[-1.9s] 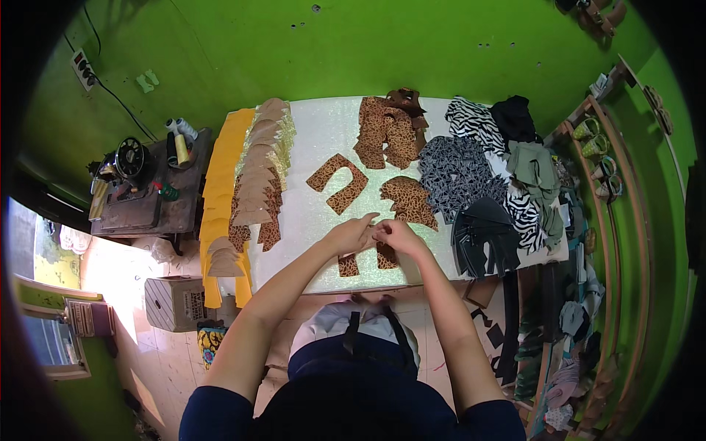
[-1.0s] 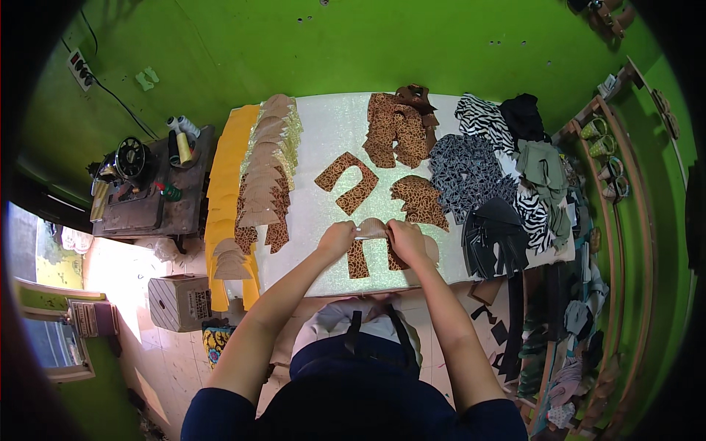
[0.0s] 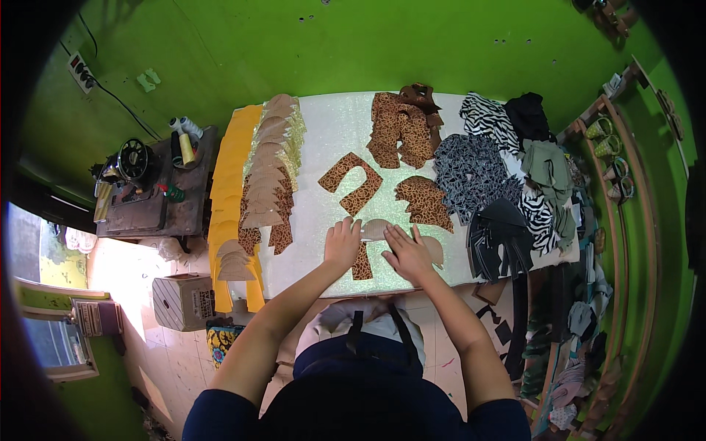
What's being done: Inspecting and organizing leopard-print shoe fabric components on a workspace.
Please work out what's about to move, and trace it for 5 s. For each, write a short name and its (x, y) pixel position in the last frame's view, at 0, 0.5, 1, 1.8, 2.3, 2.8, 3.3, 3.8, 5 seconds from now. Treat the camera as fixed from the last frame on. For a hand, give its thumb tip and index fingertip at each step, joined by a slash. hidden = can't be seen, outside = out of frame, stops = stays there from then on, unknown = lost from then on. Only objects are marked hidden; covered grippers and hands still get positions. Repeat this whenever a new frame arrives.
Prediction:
U-shaped leopard-print fabric piece: (371, 251) (371, 251) (360, 240) (299, 240) (275, 238) (268, 239) (262, 242) stops
tan half-moon fabric piece: (375, 229) (375, 229) (356, 227) (301, 226) (276, 221) (265, 219) (260, 225) stops
U-shaped leopard-print fabric piece: (353, 180) (353, 180) (353, 180) (353, 180) (353, 180) (353, 180) (353, 180) (349, 192) (331, 227)
tan half-moon fabric piece: (435, 251) (435, 251) (435, 251) (435, 251) (435, 251) (435, 251) (435, 251) (435, 251) (370, 236)
left hand: (358, 237)/(358, 221) (362, 240)/(358, 228) (343, 240)/(338, 233) (288, 233)/(286, 226) (262, 231)/(256, 223) (260, 240)/(264, 228) (305, 216)/(304, 209) (362, 176)/(366, 165) (353, 231)/(348, 211)
right hand: (385, 253)/(388, 230) (388, 245)/(391, 224) (378, 225)/(378, 218) (335, 226)/(333, 207) (293, 223)/(300, 215) (284, 234)/(274, 225) (341, 205)/(347, 192) (371, 183)/(371, 180) (372, 226)/(368, 219)

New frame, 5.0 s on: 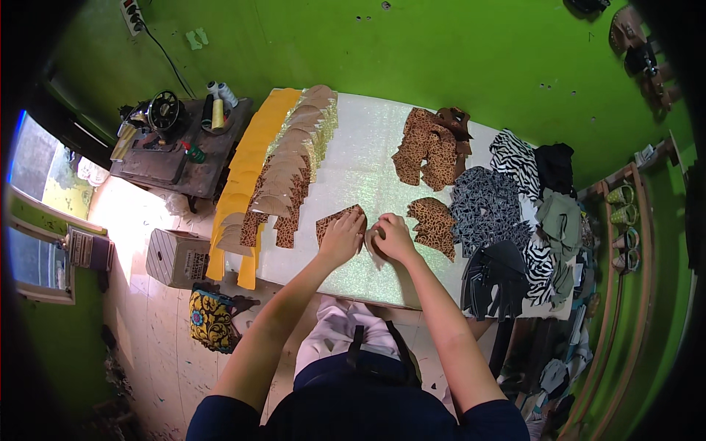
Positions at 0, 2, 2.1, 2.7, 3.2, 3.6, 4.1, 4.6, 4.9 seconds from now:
U-shaped leopard-print fabric piece: (339, 226) (343, 239) (343, 239) (343, 239) (345, 234) (315, 233) (273, 229) (266, 223) (270, 224)
tan half-moon fabric piece: (374, 245) (339, 220) (339, 220) (344, 221) (342, 218) (313, 214) (272, 213) (267, 204) (272, 208)
left hand: (359, 236)/(360, 215) (326, 226)/(322, 227) (327, 226)/(322, 226) (329, 230)/(316, 226) (327, 231)/(323, 222) (298, 222)/(285, 208) (262, 217)/(255, 201) (271, 228)/(273, 210) (277, 229)/(279, 211)
right hand: (378, 235)/(377, 228) (353, 220)/(357, 217) (354, 220)/(358, 218) (339, 247)/(339, 221) (357, 222)/(361, 205) (331, 220)/(338, 212) (295, 221)/(306, 214) (275, 234)/(283, 212) (285, 232)/(292, 214)

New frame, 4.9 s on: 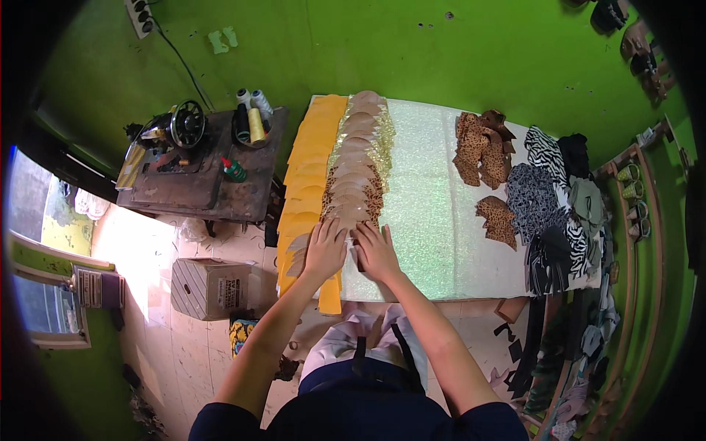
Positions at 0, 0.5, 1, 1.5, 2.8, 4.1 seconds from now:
U-shaped leopard-print fabric piece: hidden hidden (475, 150) (481, 152) (437, 234) (437, 234)
leopard-print half-moon fabric piece: hidden hidden hidden hidden (495, 210) (438, 222)
left hand: (346, 245)/(345, 226) (446, 188)/(446, 183) (473, 143)/(474, 126) (471, 148)/(473, 136) (486, 222)/(478, 209) (422, 229)/(410, 232)
right hand: (356, 247)/(359, 228) (469, 174)/(470, 167) (486, 139)/(485, 130) (488, 147)/(490, 140) (494, 208)/(493, 205) (442, 222)/(445, 221)

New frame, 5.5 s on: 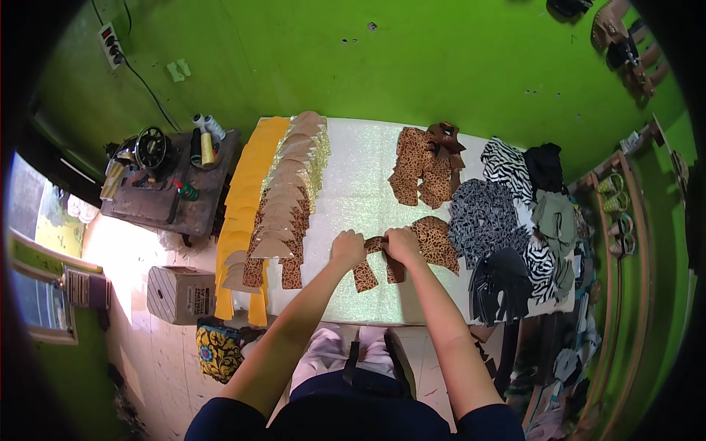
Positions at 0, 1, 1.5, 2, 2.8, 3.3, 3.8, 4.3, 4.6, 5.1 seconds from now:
U-shaped leopard-print fabric piece: (376, 258) (272, 270) stops
leopard-print half-moon fabric piece: (375, 244) (268, 257) stops
U-shaped leopard-print fabric piece: hidden hidden hidden hidden (439, 163) (442, 162) (390, 229) (384, 272) (390, 270) (390, 270)
left hand: (362, 248)/(358, 242) (264, 262)/(258, 251) (277, 279)/(279, 261) (353, 230)/(353, 226) (422, 169)/(421, 155) (415, 176)/(414, 171) (380, 226)/(374, 220) (370, 256)/(367, 251) (387, 249)/(385, 237) (415, 239)/(412, 231)
right hand: (386, 245)/(389, 238) (292, 261)/(299, 248) (279, 282)/(285, 258) (368, 227)/(368, 221) (439, 165)/(442, 164) (435, 172)/(444, 152) (392, 222)/(393, 219) (394, 254)/(398, 244) (431, 238)/(440, 229) (430, 237)/(433, 233)

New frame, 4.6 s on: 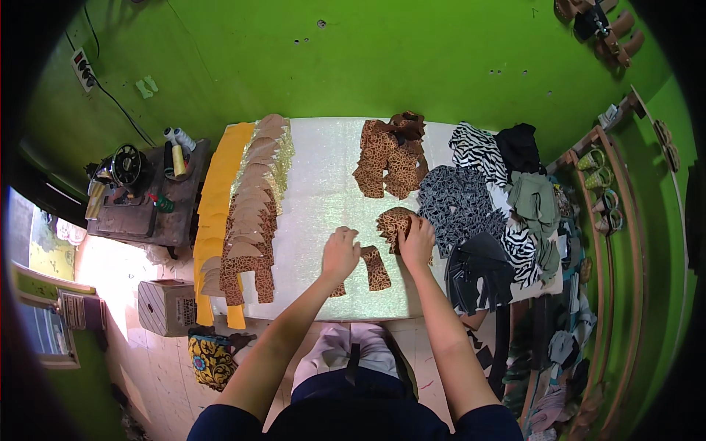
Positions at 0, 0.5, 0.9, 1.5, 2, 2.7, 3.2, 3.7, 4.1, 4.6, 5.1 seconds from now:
U-shaped leopard-print fabric piece: (360, 265) (360, 265) (360, 265) (360, 265) (350, 267) (247, 282) (240, 282) (251, 279) (244, 278) stops
leopard-print half-moon fabric piece: (402, 229) (395, 231) (360, 239) (352, 253) (352, 254) (250, 267) (242, 268) (254, 265) (244, 267) stops
left hand: (357, 244)/(354, 232) (385, 231)/(381, 223) (350, 240)/(344, 237) (342, 256)/(335, 250) (340, 261)/(334, 257) (241, 273)/(238, 278) (242, 280)/(236, 269) (266, 276)/(265, 263) (344, 214)/(342, 211) (386, 142)/(388, 127) (366, 147)/(366, 142)
right hand: (401, 229)/(411, 219) (400, 228)/(403, 224) (369, 239)/(374, 238) (361, 255)/(370, 247) (360, 259)/(367, 253) (271, 273)/(277, 263) (266, 276)/(267, 258) (272, 271)/(271, 259) (370, 199)/(371, 196) (409, 137)/(411, 133) (405, 141)/(403, 137)

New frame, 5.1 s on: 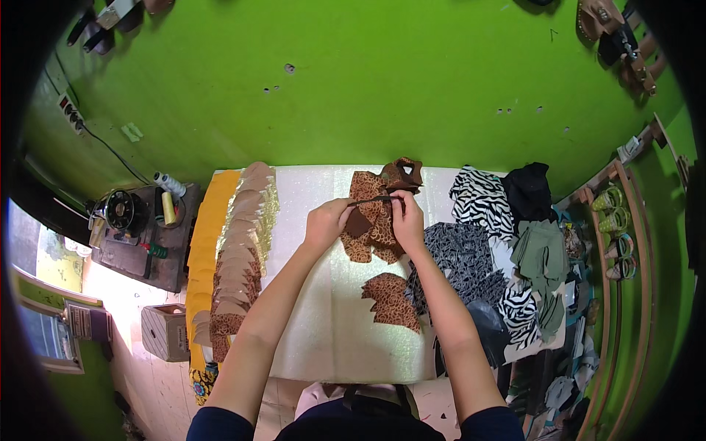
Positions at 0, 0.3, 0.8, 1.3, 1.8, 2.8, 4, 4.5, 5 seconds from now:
U-shaped leopard-print fabric piece: (372, 213) (348, 274) (345, 325) (343, 327) stops
leopard-print half-moon fabric piece: hidden hidden hidden (387, 295) (392, 296) (386, 294) (342, 310) (339, 313) (343, 317)
leopard-print half-moon fabric piece: hidden hidden hidden hidden hidden (389, 281) (345, 282) stops
left hand: (353, 208)/(353, 201) (330, 260)/(326, 255) (326, 315)/(319, 308) (375, 305)/(373, 294) (387, 291)/(384, 284) (384, 291)/(383, 285) (326, 309)/(328, 305) (325, 316)/(324, 307) (326, 321)/(328, 311)
right hand: (397, 200)/(395, 195) (375, 258)/(376, 252) (367, 317)/(372, 306) (396, 296)/(403, 282) (395, 289)/(399, 284) (396, 281)/(389, 278) (352, 313)/(354, 306) (353, 312)/(357, 306) (357, 319)/(363, 310)

